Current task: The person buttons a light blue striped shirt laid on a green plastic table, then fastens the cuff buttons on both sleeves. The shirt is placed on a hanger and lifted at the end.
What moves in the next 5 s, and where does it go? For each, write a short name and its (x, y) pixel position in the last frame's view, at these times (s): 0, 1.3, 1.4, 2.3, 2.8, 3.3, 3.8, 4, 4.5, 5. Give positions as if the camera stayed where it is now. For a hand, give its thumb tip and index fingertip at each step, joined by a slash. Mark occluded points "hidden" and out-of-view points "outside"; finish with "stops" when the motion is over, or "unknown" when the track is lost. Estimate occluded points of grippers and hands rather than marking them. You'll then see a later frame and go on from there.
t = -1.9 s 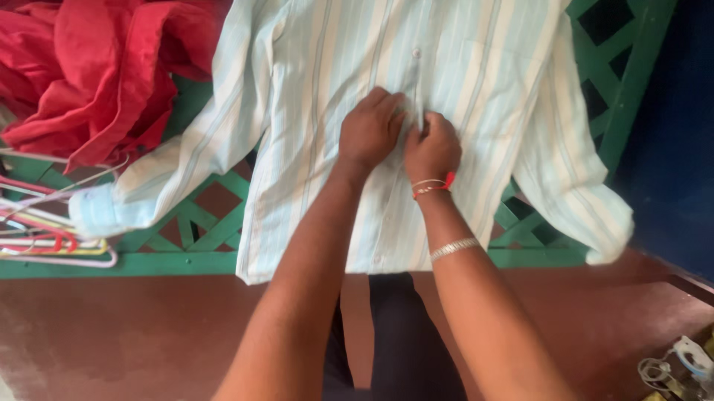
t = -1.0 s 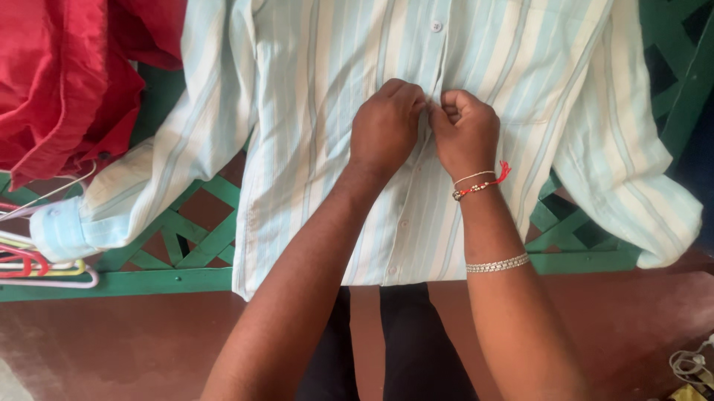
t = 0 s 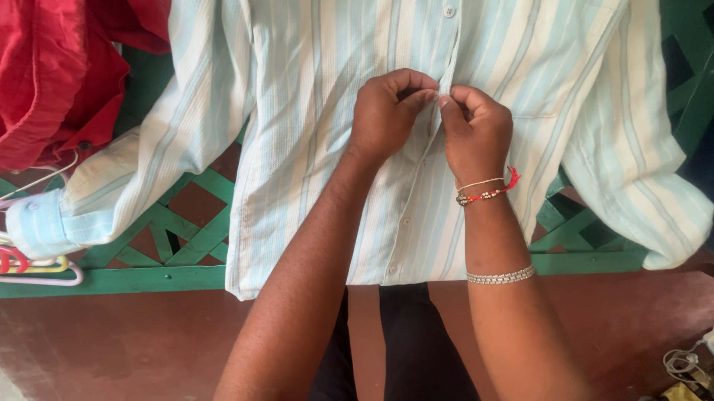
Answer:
left hand: (431, 93)/(432, 89) (424, 98)/(419, 105) (426, 96)/(418, 93) (424, 8)/outside (448, 23)/(449, 4) (445, 21)/(448, 18) (447, 25)/(446, 19) (440, 22)/(448, 16) (434, 19)/(450, 8) (446, 33)/(446, 21)
right hand: (444, 99)/(443, 95) (438, 103)/(444, 101) (440, 106)/(443, 104) (427, 87)/(464, 56) (429, 72)/(467, 20) (450, 51)/(473, 9) (436, 61)/(470, 4) (439, 46)/(469, 1) (463, 26)/(473, 35) (465, 35)/(472, 40)

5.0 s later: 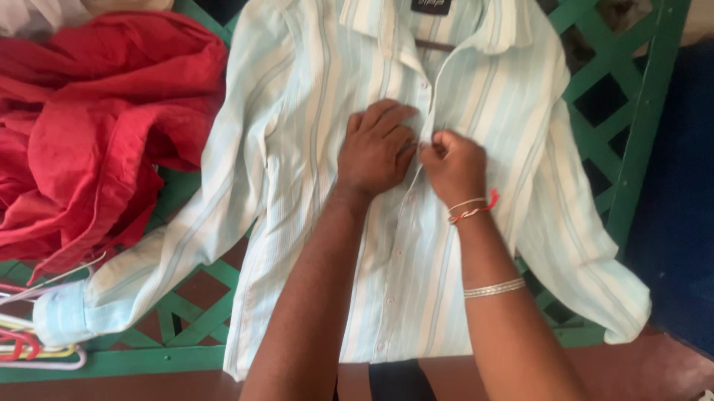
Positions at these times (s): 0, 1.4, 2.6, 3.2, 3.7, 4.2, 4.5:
left hand: (411, 148)/(409, 140) (409, 147)/(409, 150) (409, 137)/(406, 145) (402, 135)/(403, 148) (410, 80)/(425, 45) (405, 81)/(425, 47) (405, 79)/(421, 46)
right hand: (424, 146)/(430, 148) (429, 155)/(426, 149) (413, 147)/(419, 143) (417, 147)/(418, 140) (412, 152)/(426, 130) (417, 85)/(443, 75) (437, 86)/(445, 105)

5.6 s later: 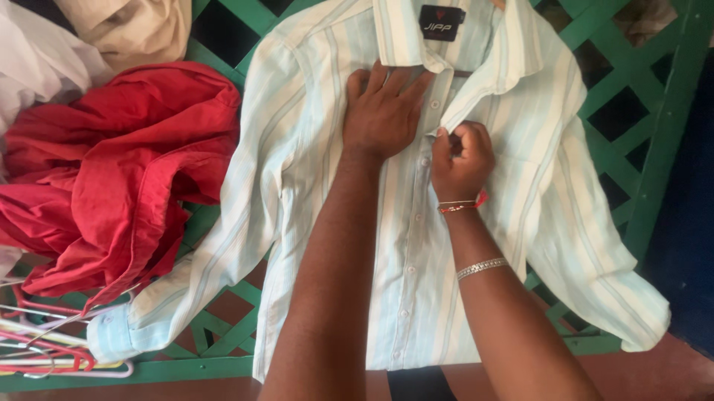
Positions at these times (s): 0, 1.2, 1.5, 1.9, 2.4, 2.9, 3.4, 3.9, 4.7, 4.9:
left hand: (417, 101)/(428, 70) (434, 103)/(439, 97) (434, 102)/(430, 103) (433, 99)/(430, 97) (432, 98)/(431, 102) (430, 96)/(431, 99) (430, 96)/(433, 101) (434, 95)/(432, 97) (429, 89)/(417, 82) (427, 89)/(422, 82)
right hand: (442, 129)/(449, 134) (438, 116)/(447, 120) (445, 103)/(451, 106) (446, 101)/(449, 100) (443, 100)/(450, 103) (456, 106)/(446, 97) (441, 104)/(446, 98) (434, 99)/(457, 92) (450, 105)/(440, 97) (452, 105)/(441, 91)

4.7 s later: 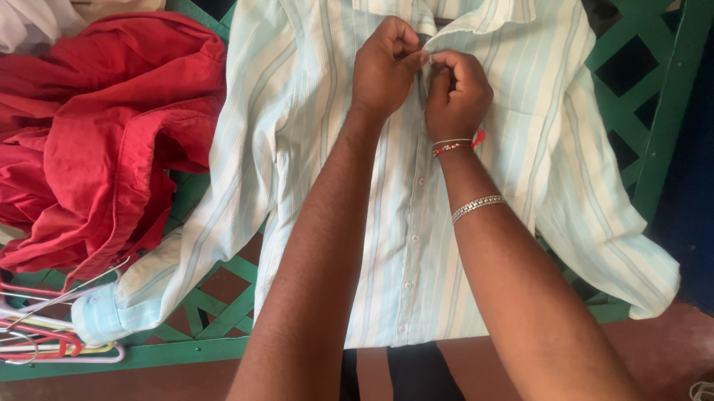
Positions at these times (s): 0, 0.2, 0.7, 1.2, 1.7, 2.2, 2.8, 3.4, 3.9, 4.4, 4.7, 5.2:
light blue striped shirt: (419, 180) (419, 178) (411, 172) (402, 146) outside outside outside outside outside outside outside outside
left hand: (425, 52)/(412, 44) (423, 51)/(417, 42) (422, 41)/(414, 29) (81, 385)/(44, 384) outside outside outside outside outside outside outside outside
right hand: (448, 67)/(437, 58) (450, 66)/(439, 51) (437, 60)/(423, 46) (419, 44)/(403, 29) outside outside outside outside outside outside outside outside

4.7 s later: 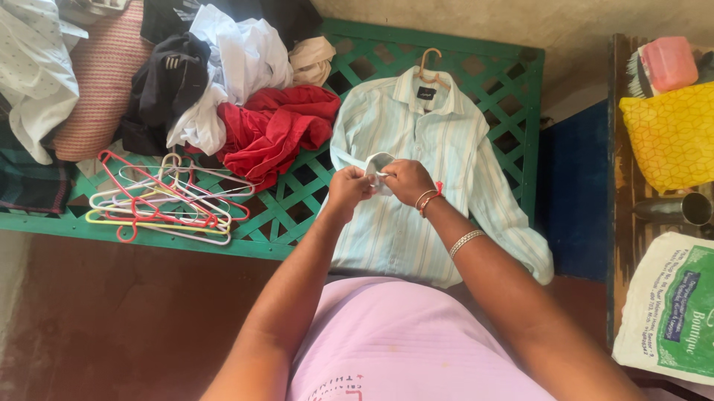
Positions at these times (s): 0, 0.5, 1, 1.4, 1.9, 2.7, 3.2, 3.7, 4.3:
light blue striped shirt: (412, 184) (411, 183) (410, 183) (407, 187) (413, 196) (416, 205) (415, 201) (425, 196) (419, 195)
left hand: (372, 177)/(369, 179) (375, 173)/(371, 176) (341, 169)/(339, 172) (349, 150)/(359, 144) (387, 150)/(382, 147) (409, 182)/(413, 180) (376, 223)/(361, 218) (376, 226)/(385, 220) (372, 204)/(377, 203)
right hand: (385, 177)/(381, 174) (384, 174)/(383, 174) (392, 162)/(391, 159) (415, 186)/(411, 193) (429, 187)/(426, 191) (409, 201)/(425, 187) (424, 191)/(420, 189) (415, 212)/(414, 207) (394, 198)/(387, 196)

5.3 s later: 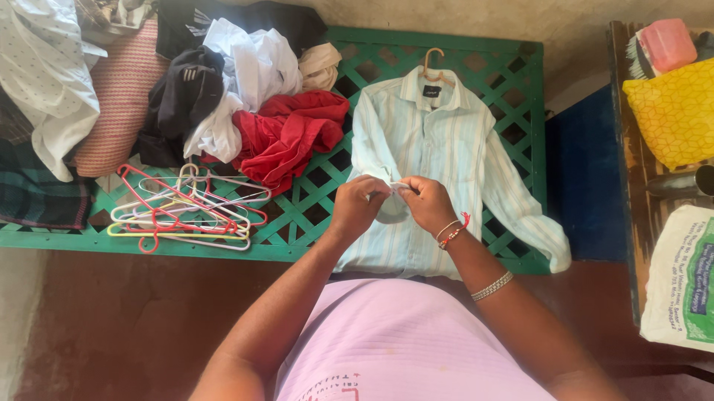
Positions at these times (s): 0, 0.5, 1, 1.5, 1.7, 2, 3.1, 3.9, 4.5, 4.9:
left hand: (387, 193)/(388, 190) (386, 195)/(386, 192) (388, 196)/(389, 185) (388, 200)/(382, 193) (389, 199)/(385, 190) (388, 199)/(387, 189) (394, 197)/(394, 195) (381, 194)/(381, 192) (382, 198)/(387, 188) (371, 183)/(367, 169)
right hand: (401, 190)/(398, 185) (399, 189)/(393, 187) (390, 197)/(392, 190) (387, 199)/(390, 192) (389, 195)/(391, 192) (391, 193)/(392, 191) (403, 193)/(405, 188) (393, 201)/(388, 190) (390, 198)/(389, 190) (387, 194)/(394, 200)

